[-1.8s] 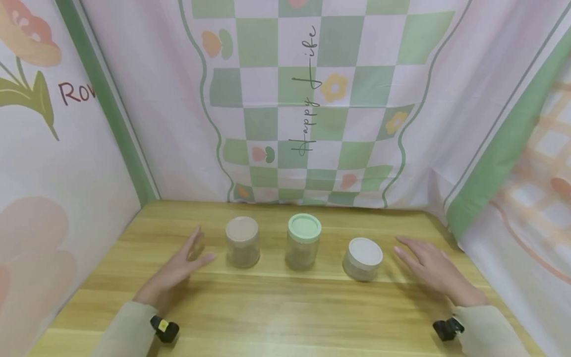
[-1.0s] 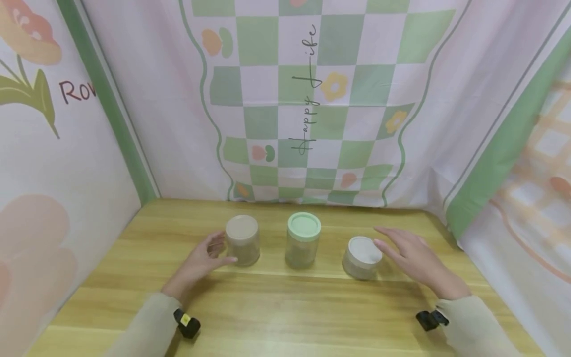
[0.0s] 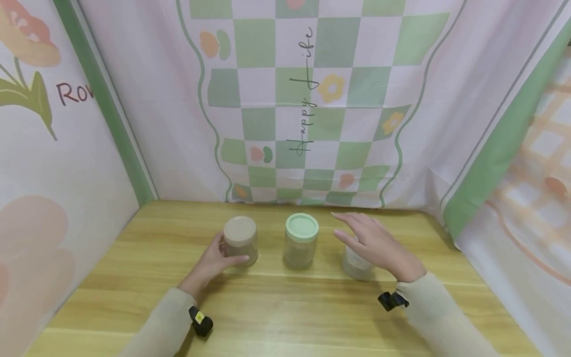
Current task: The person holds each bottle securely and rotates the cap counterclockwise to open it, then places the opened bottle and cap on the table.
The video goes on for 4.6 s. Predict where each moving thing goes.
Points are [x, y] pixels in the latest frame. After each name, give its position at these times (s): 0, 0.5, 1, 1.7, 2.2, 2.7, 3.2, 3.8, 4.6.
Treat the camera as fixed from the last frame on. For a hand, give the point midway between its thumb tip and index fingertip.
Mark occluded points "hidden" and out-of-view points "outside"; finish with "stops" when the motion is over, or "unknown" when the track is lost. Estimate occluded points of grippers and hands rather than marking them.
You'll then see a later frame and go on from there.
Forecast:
right hand: [345, 223] [311, 217] [282, 215] [247, 225] stops

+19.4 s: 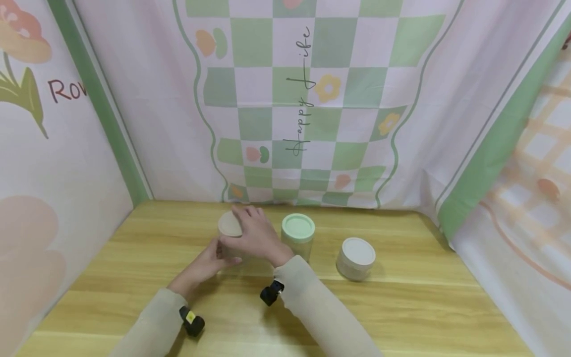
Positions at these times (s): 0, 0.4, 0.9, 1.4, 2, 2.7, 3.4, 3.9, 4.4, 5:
beige jar lid: [233, 225] [233, 223] [235, 229] [234, 240] [239, 258] [235, 290] [227, 300] stops
right hand: [238, 221] [237, 220] [239, 227] [240, 239] [246, 260] [245, 284] [241, 299] [242, 300] [248, 293] [272, 266]

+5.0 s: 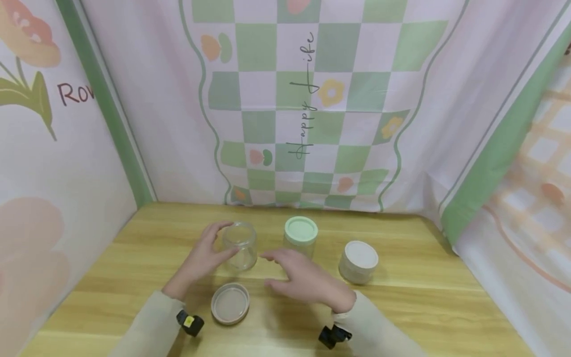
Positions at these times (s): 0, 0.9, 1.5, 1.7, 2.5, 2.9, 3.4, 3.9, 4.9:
left hand: [248, 235] [291, 245] [305, 242] stops
right hand: [275, 268] [319, 244] [316, 227] [313, 224] [307, 226] [308, 227] [308, 227] [310, 229] [308, 221]

